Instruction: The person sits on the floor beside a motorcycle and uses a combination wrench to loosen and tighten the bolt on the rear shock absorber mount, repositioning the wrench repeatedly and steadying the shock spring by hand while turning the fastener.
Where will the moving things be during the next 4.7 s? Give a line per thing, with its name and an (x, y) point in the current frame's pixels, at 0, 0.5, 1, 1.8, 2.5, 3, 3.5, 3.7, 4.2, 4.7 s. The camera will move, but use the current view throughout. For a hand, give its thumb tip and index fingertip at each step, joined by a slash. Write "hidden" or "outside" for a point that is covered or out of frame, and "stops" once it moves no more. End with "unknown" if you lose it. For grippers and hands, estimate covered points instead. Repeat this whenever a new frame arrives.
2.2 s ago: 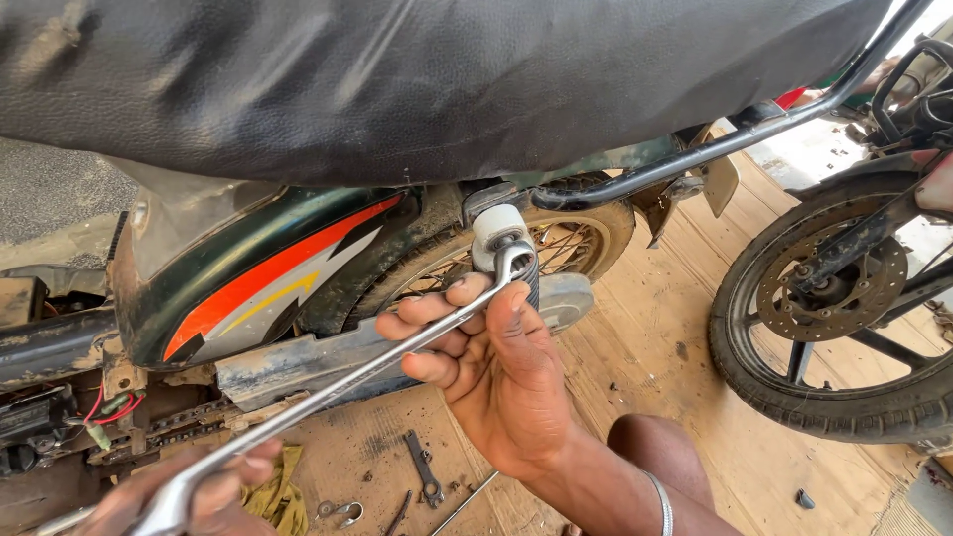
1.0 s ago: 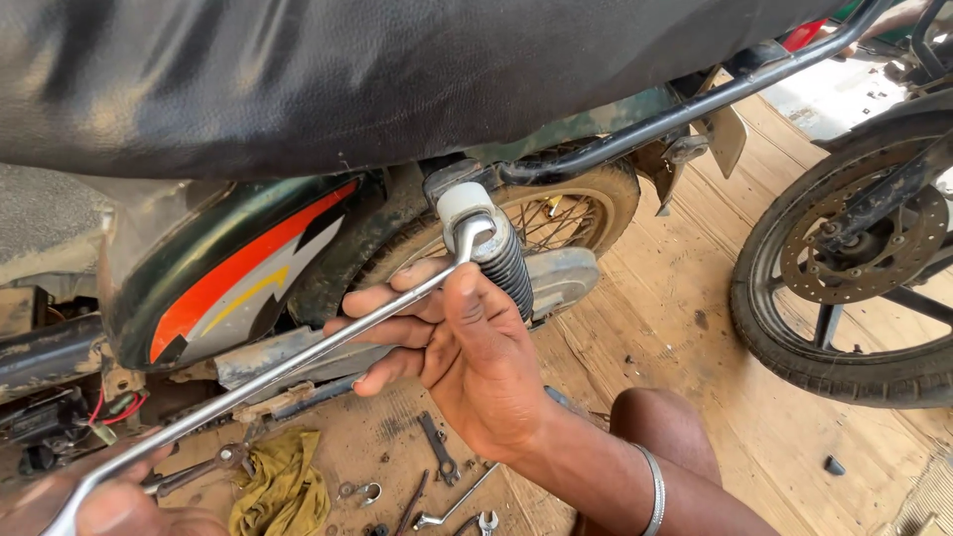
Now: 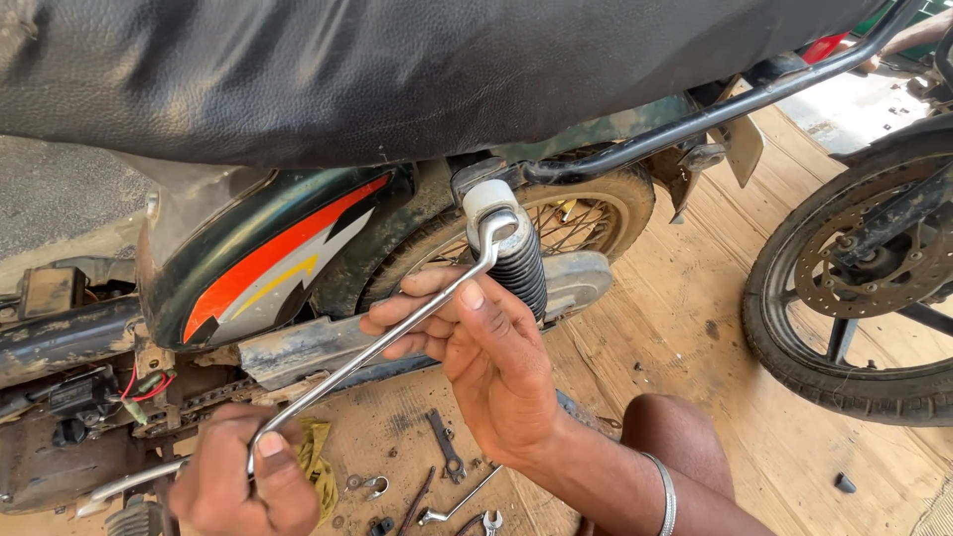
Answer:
long silver offset ring wrench: (380, 345) (406, 328) (450, 317) (473, 343) (356, 354) (338, 352) (335, 342) (294, 361) (334, 352) (400, 336)
left hand: (272, 427)/(277, 426) (355, 391)/(325, 392) (427, 377)/(406, 378) (445, 401)/(423, 393) (252, 427)/(226, 422) unknown
right hand: (477, 288)/(416, 285) (461, 289)/(421, 291) (426, 339)/(414, 329) (544, 268)/(493, 314) (505, 261)/(429, 284) (519, 260)/(436, 273) (497, 270)/(421, 272) (497, 271)/(421, 273) (479, 277)/(421, 281) (462, 285)/(401, 301)

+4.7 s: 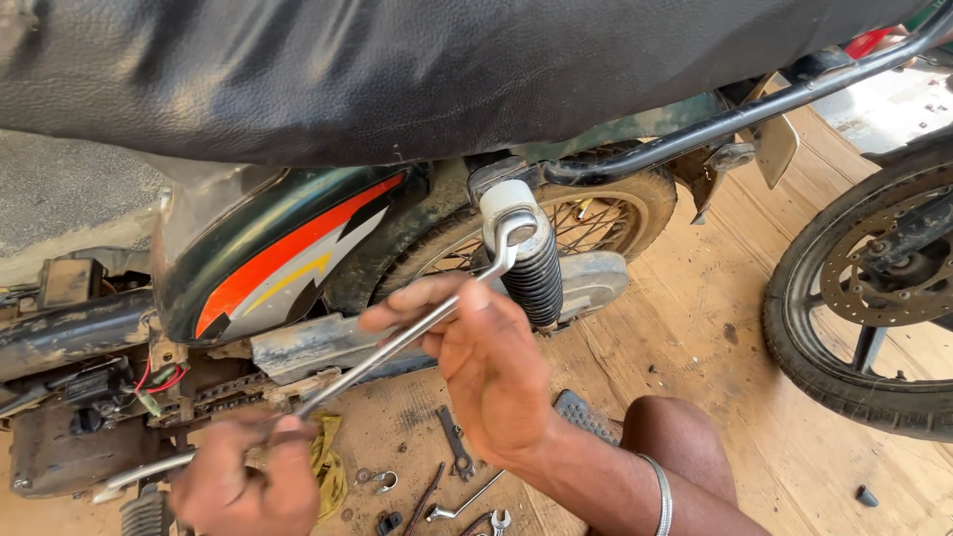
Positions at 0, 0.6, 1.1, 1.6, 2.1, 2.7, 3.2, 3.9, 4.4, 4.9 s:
long silver offset ring wrench: (402, 339) (444, 327) (426, 333) (361, 352) (348, 347) (314, 346) (286, 320) (270, 313) (434, 340) (421, 343)
left hand: (291, 409)/(280, 428) (379, 400)/(368, 385) (345, 394)/(330, 387) (193, 473)/(228, 472) (137, 434)/(213, 409) (162, 432)/(151, 436) (95, 465)/(101, 400) (46, 421)/(25, 400) (348, 441)/(341, 457) (346, 428)/(319, 401)
right hand: (465, 292)/(402, 305) (527, 271)/(481, 281) (531, 274)/(474, 287) (522, 271)/(444, 272) (523, 269)/(453, 266) (517, 268)/(445, 262) (523, 266)/(448, 255) (514, 257)/(430, 253) (530, 265)/(461, 281) (542, 262)/(489, 303)

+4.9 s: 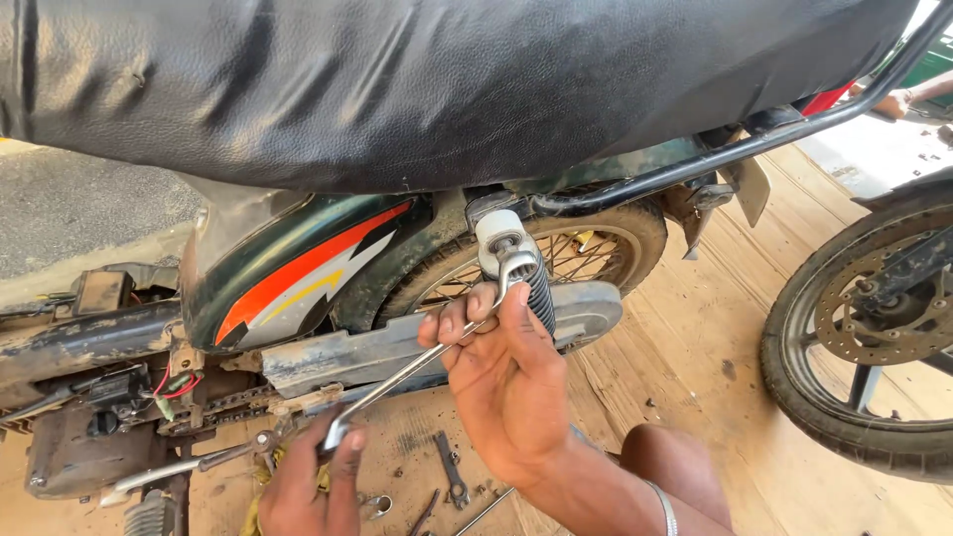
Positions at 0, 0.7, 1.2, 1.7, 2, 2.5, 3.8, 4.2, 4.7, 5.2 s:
long silver offset ring wrench: (427, 357) (357, 383) (322, 354) (293, 351) (318, 356) (339, 378) (308, 361) (300, 361) (275, 328) (334, 344)
left hand: (356, 436)/(332, 411) (175, 494)/(259, 454) (160, 443)/(101, 425) unknown
right hand: (532, 287)/(486, 321) (507, 299)/(468, 296) (477, 307)/(446, 307) (482, 298)/(448, 296) (484, 302)/(452, 305) (459, 317)/(433, 326) (467, 304)/(445, 298) (472, 304)/(453, 298) (471, 289)/(447, 280) (471, 299)/(446, 297)

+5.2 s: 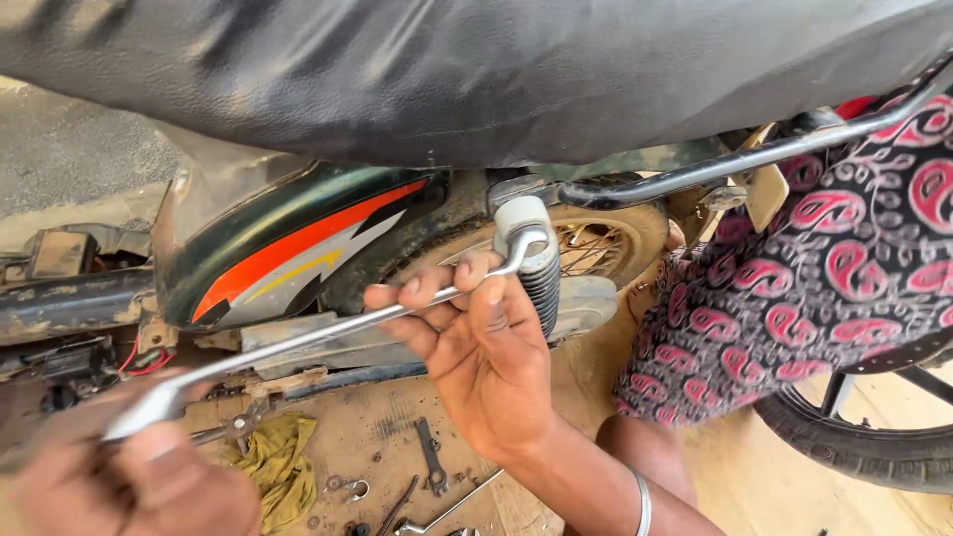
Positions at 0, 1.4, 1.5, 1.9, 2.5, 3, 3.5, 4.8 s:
long silver offset ring wrench: (331, 331) (499, 338) (516, 338) (591, 312) (663, 273) (672, 263) (686, 269) (472, 361)
left hand: (185, 418)/(185, 391) (412, 456)/(400, 447) (411, 458)/(405, 443) (400, 456)/(391, 446) (361, 479)/(363, 451) (336, 505)/(335, 475) (334, 491)/(341, 466) (381, 503)/(365, 425)
right hand: (491, 290)/(461, 286) (502, 301)/(489, 309) (510, 301)/(499, 310) (528, 273)/(548, 297) (518, 249)/(579, 269) (505, 258)/(562, 271) (530, 264)/(573, 278) (526, 282)/(491, 301)

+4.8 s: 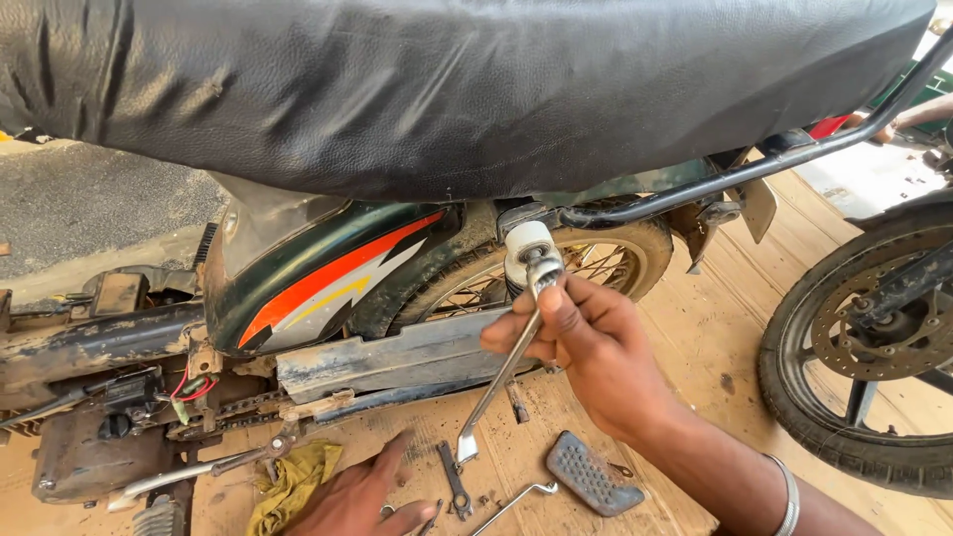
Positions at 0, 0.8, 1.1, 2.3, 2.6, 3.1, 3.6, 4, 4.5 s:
long silver offset ring wrench: (506, 366) (483, 362) (483, 358) (501, 349) (508, 358) (493, 361) (442, 367) (411, 365) (388, 361)
left hand: (420, 507)/(400, 436) (430, 452)/(422, 445) (421, 438)/(417, 429) (456, 437)/(447, 394) (487, 456)/(466, 412) (448, 453)/(434, 440) (344, 469)/(353, 468) (289, 468)/(311, 448) (251, 461)/(246, 443)
right hand: (551, 296)/(520, 314) (555, 283)/(512, 302) (552, 282)/(511, 304) (550, 287)/(507, 309) (550, 291)/(511, 311) (562, 282)/(519, 307) (568, 274)/(516, 295) (548, 282)/(488, 304) (546, 287)/(487, 308)

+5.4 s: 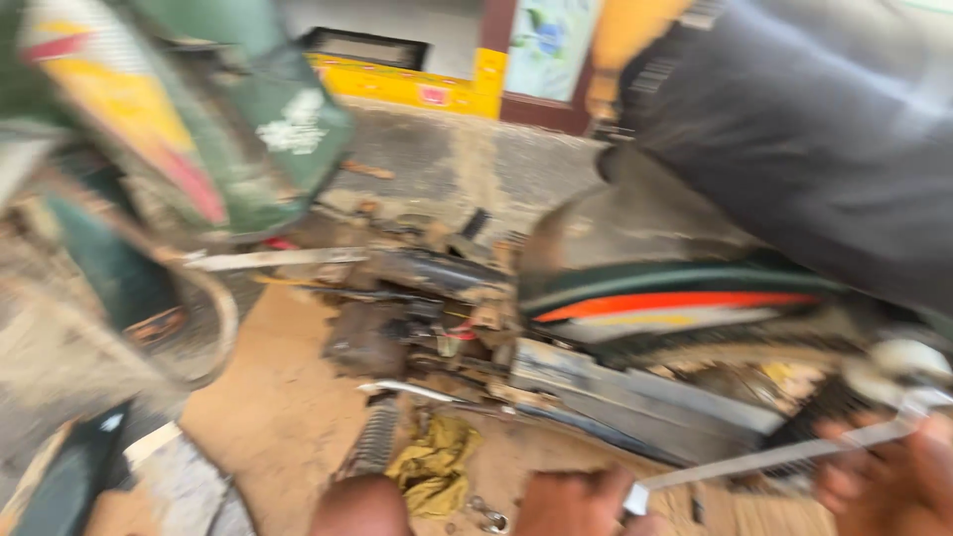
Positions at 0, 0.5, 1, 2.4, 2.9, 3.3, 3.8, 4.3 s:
long silver offset ring wrench: (774, 456) (795, 475) (818, 496) (723, 448) (756, 442) (799, 475) (792, 466) (747, 447)

